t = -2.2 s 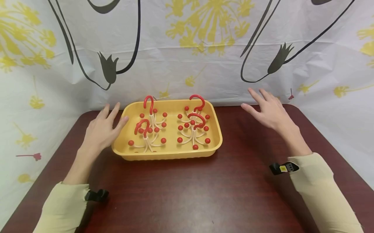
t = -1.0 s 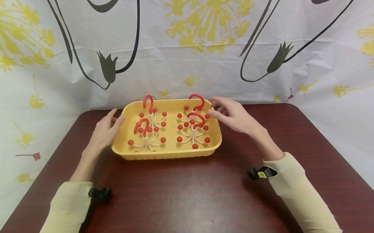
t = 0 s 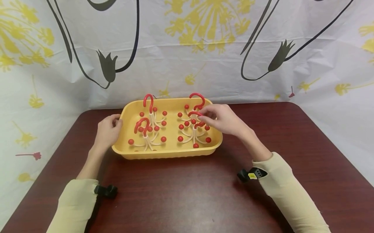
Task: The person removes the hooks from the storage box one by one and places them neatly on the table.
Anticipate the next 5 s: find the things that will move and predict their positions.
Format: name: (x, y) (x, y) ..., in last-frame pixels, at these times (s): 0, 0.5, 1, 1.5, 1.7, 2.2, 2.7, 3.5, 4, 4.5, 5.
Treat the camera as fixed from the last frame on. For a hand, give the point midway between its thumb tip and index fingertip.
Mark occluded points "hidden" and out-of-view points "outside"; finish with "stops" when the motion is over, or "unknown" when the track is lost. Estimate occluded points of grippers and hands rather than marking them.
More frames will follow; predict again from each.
red and cream multi-prong hook: (195, 131) (195, 126) (201, 122) (218, 114) (226, 110) (236, 107) (233, 109) stops
right hand: (202, 119) (205, 112) (213, 104) (231, 93) (242, 88) (251, 86) (246, 90) (246, 92) (246, 82) (231, 80) (214, 86)

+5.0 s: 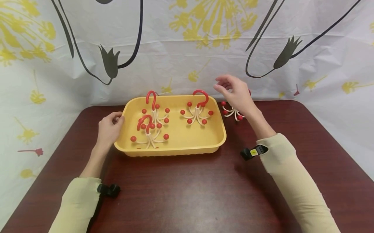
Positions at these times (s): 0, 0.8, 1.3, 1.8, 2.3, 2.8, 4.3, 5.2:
red and cream multi-prong hook: (197, 111) (197, 111) (199, 110) (203, 105) (211, 104) (222, 107) (268, 107) (275, 108)
right hand: (218, 83) (206, 96) (209, 94) (217, 85) (228, 84) (239, 86) (290, 83) (295, 86)

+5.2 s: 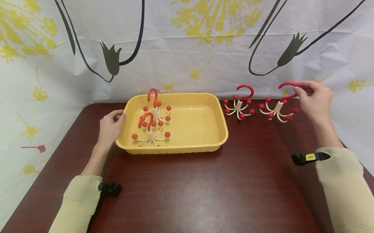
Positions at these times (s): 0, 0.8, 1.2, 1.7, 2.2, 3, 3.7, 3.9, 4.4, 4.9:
right hand: (300, 84) (295, 88) (294, 89) (294, 81) (272, 78) (228, 89) (194, 102) (186, 105) (168, 109) (155, 112)

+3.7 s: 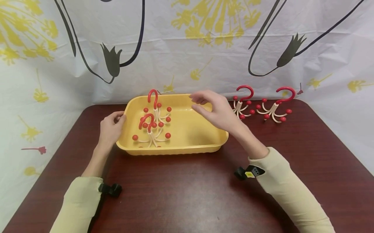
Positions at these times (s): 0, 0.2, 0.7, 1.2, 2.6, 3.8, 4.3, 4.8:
red and cream multi-prong hook: (150, 133) (150, 133) (150, 133) (150, 133) (152, 132) (173, 116) (194, 111) (217, 107)
right hand: (194, 102) (186, 105) (169, 110) (156, 113) (151, 118) (180, 92) (205, 86) (231, 82)

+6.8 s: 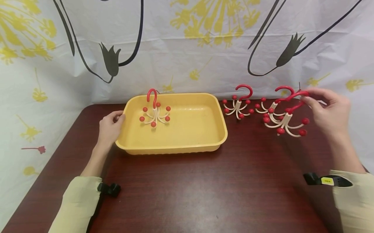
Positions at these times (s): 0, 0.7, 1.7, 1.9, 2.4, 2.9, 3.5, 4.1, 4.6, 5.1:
red and cream multi-prong hook: (287, 118) (288, 124) stops
right hand: (307, 93) (308, 104) (309, 108) (312, 105) (311, 97) (288, 94) (256, 95) (227, 96) (206, 95) (189, 96)

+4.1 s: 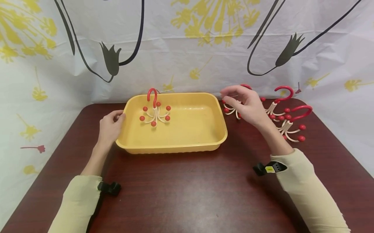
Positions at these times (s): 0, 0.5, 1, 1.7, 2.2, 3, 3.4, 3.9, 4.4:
red and cream multi-prong hook: (155, 109) (155, 109) (155, 109) (155, 109) (155, 109) (155, 109) (155, 109) (158, 107) (168, 104)
right hand: (226, 95) (206, 94) (189, 95) (167, 93) (158, 91) (154, 91) (157, 94) (160, 89) (173, 82)

